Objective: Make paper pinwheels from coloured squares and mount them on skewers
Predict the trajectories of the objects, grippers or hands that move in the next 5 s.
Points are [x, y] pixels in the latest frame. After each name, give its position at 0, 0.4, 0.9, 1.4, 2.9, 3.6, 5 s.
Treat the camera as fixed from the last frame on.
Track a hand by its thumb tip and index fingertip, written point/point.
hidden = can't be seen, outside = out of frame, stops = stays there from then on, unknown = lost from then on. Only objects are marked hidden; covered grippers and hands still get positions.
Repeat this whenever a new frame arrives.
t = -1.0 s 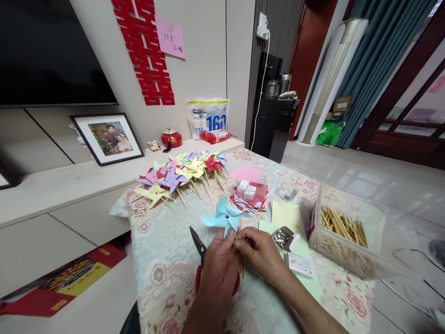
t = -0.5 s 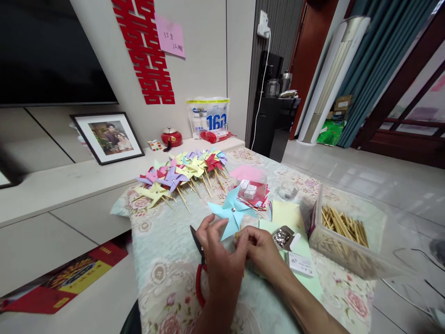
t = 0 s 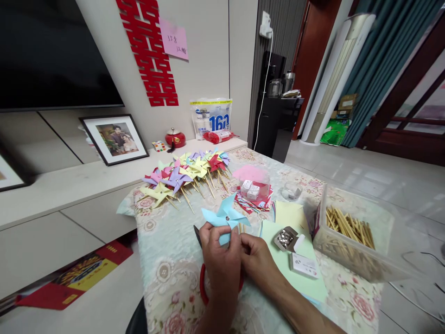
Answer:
light blue paper pinwheel: [227, 219] [243, 203] [215, 170] [211, 174] stops
red-handled scissors: [204, 264] [204, 264] [204, 264] [204, 264] [218, 267] [220, 250] [261, 279]
wooden skewer: [240, 252] [240, 252] [240, 252] [240, 252] [229, 224] [204, 229] [215, 263]
left hand: [233, 228]/[232, 231] [221, 228]/[219, 219] [218, 235]/[224, 223] [220, 235]/[225, 223] [231, 222]/[231, 228] [206, 237]/[209, 219] [226, 258]/[225, 262]
right hand: [233, 250]/[239, 257] [239, 233]/[240, 239] [217, 188]/[219, 193] [214, 186]/[218, 187] [237, 305]/[224, 304] [217, 262]/[219, 260] [260, 308]/[267, 295]

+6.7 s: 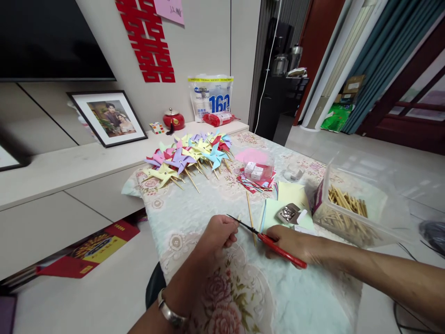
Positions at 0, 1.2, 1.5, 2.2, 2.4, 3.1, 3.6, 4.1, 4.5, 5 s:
red-handled scissors: [261, 237] [274, 225] [276, 219] [272, 224] [276, 226] [273, 253] [272, 255] [268, 252] [268, 251] [294, 253]
wooden skewer: hidden [238, 233] [237, 228] [256, 251] [239, 242] [236, 243] [238, 245] [233, 256] [232, 260] hidden
left hand: [240, 225]/[237, 229] [219, 211]/[213, 206] [217, 210]/[209, 207] [246, 249]/[256, 247] [246, 242]/[248, 246] [245, 242]/[244, 242] [248, 243]/[243, 246] [245, 244]/[241, 246] [245, 238]/[240, 243] [244, 208]/[241, 211]
right hand: [271, 255]/[272, 253] [259, 247]/[262, 241] [262, 248]/[262, 237] [259, 249]/[266, 237] [272, 247]/[278, 248] [277, 279]/[291, 276] [279, 283]/[289, 279] [280, 270]/[279, 271] [281, 272]/[282, 270] [292, 274]/[304, 281]

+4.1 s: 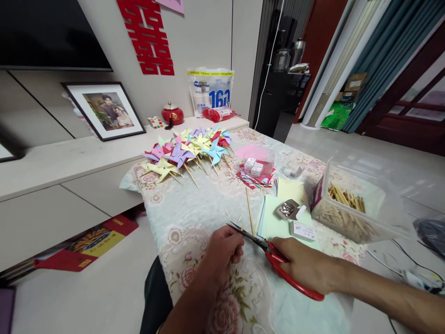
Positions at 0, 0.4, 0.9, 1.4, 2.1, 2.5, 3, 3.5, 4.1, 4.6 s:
red-handled scissors: [267, 247] [267, 246] [294, 248] [306, 255] [284, 249] [280, 247] [278, 248] [277, 246] [271, 235] [266, 230]
wooden skewer: [249, 211] [249, 211] [249, 211] [244, 226] [234, 238] [239, 236] [244, 238] [246, 237] [237, 236] [234, 235]
left hand: [245, 238]/[240, 241] [245, 233]/[240, 237] [243, 203]/[241, 206] [244, 199]/[244, 202] [243, 219]/[241, 221] [248, 228]/[244, 228] [253, 233]/[247, 234] [254, 231]/[248, 235] [250, 225]/[245, 228] [247, 219]/[241, 221]
right hand: [279, 264]/[277, 265] [279, 266]/[281, 264] [292, 268]/[303, 274] [310, 277]/[317, 291] [286, 274]/[299, 274] [281, 270]/[295, 269] [281, 281]/[296, 272] [276, 277]/[292, 267] [273, 255]/[281, 255] [276, 248]/[278, 247]

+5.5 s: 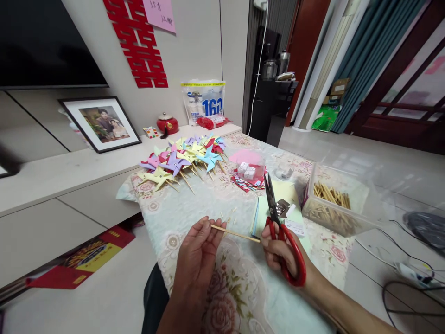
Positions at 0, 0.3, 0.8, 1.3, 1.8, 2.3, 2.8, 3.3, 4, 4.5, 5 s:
red-handled scissors: [275, 218] [268, 217] [276, 238] [273, 249] [269, 247] [270, 248] [269, 243] [262, 235] [256, 288] stops
wooden skewer: hidden hidden [196, 263] [196, 263] [196, 263] [196, 263] [196, 263] [196, 263] [196, 263] [196, 263] [206, 236]
wooden skewer: [235, 233] [246, 238] [230, 243] [231, 243] [233, 243] [236, 243] [236, 239] [229, 253] [205, 258] [205, 236] [209, 231]
left hand: [212, 223]/[206, 221] [231, 238]/[239, 230] [234, 230]/[242, 227] [238, 232]/[237, 237] [240, 235]/[239, 238] [244, 235]/[242, 241] [245, 228]/[242, 236] [244, 222]/[240, 228] [210, 219]/[205, 217] [208, 247]/[207, 237] [204, 240]/[207, 244]
right hand: [263, 241]/[266, 237] [260, 242]/[260, 232] [271, 256]/[284, 260] [275, 274]/[288, 268] [271, 273]/[286, 265] [273, 276]/[285, 267] [264, 264]/[279, 260] [254, 250]/[274, 248] [284, 299]/[274, 289] [239, 232]/[221, 221] [234, 220]/[230, 220]

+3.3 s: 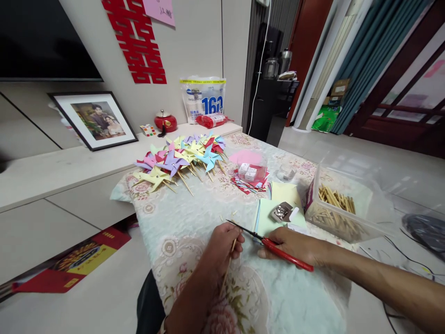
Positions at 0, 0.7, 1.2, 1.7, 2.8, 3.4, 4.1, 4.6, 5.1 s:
red-handled scissors: [264, 240] [258, 302] [272, 271] stops
wooden skewer: [195, 265] [195, 265] [195, 265] [204, 243] [198, 231] [211, 210] [217, 224] [226, 226] [227, 221]
wooden skewer: [229, 262] [203, 265] [204, 241] [208, 235] [203, 225] [214, 207] [221, 229] [230, 233] [231, 225]
left hand: [246, 228]/[240, 234] [209, 224]/[204, 221] [207, 253]/[205, 242] [202, 246]/[205, 251] [197, 234]/[201, 235] [210, 217]/[210, 219] [238, 209]/[232, 213] [241, 211]/[240, 215] [236, 209]/[233, 206]
right hand: [256, 259]/[277, 256] [288, 313]/[277, 301] [239, 237]/[220, 225] [234, 224]/[230, 224] [236, 229]/[233, 228] [236, 223]/[230, 224] [239, 201]/[239, 200] [284, 163]/[286, 163] [269, 191]/[265, 195]

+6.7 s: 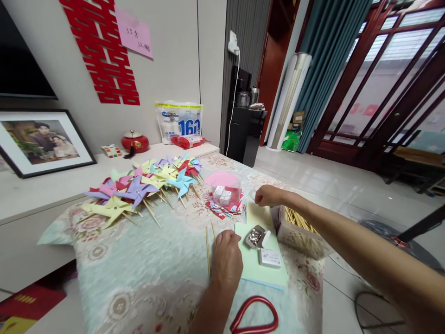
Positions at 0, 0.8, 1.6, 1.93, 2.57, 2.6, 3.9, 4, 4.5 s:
yellow paper square: [259, 216] [259, 216] [259, 216] [259, 216] [259, 213] [259, 213] [246, 194] [232, 197] [207, 219]
left hand: [232, 244]/[242, 240] [232, 243]/[241, 240] [232, 243]/[241, 240] [233, 244]/[242, 240] [233, 244]/[242, 240] [233, 244]/[242, 240] [223, 226]/[226, 221] [208, 220]/[220, 217] [209, 222]/[208, 216]

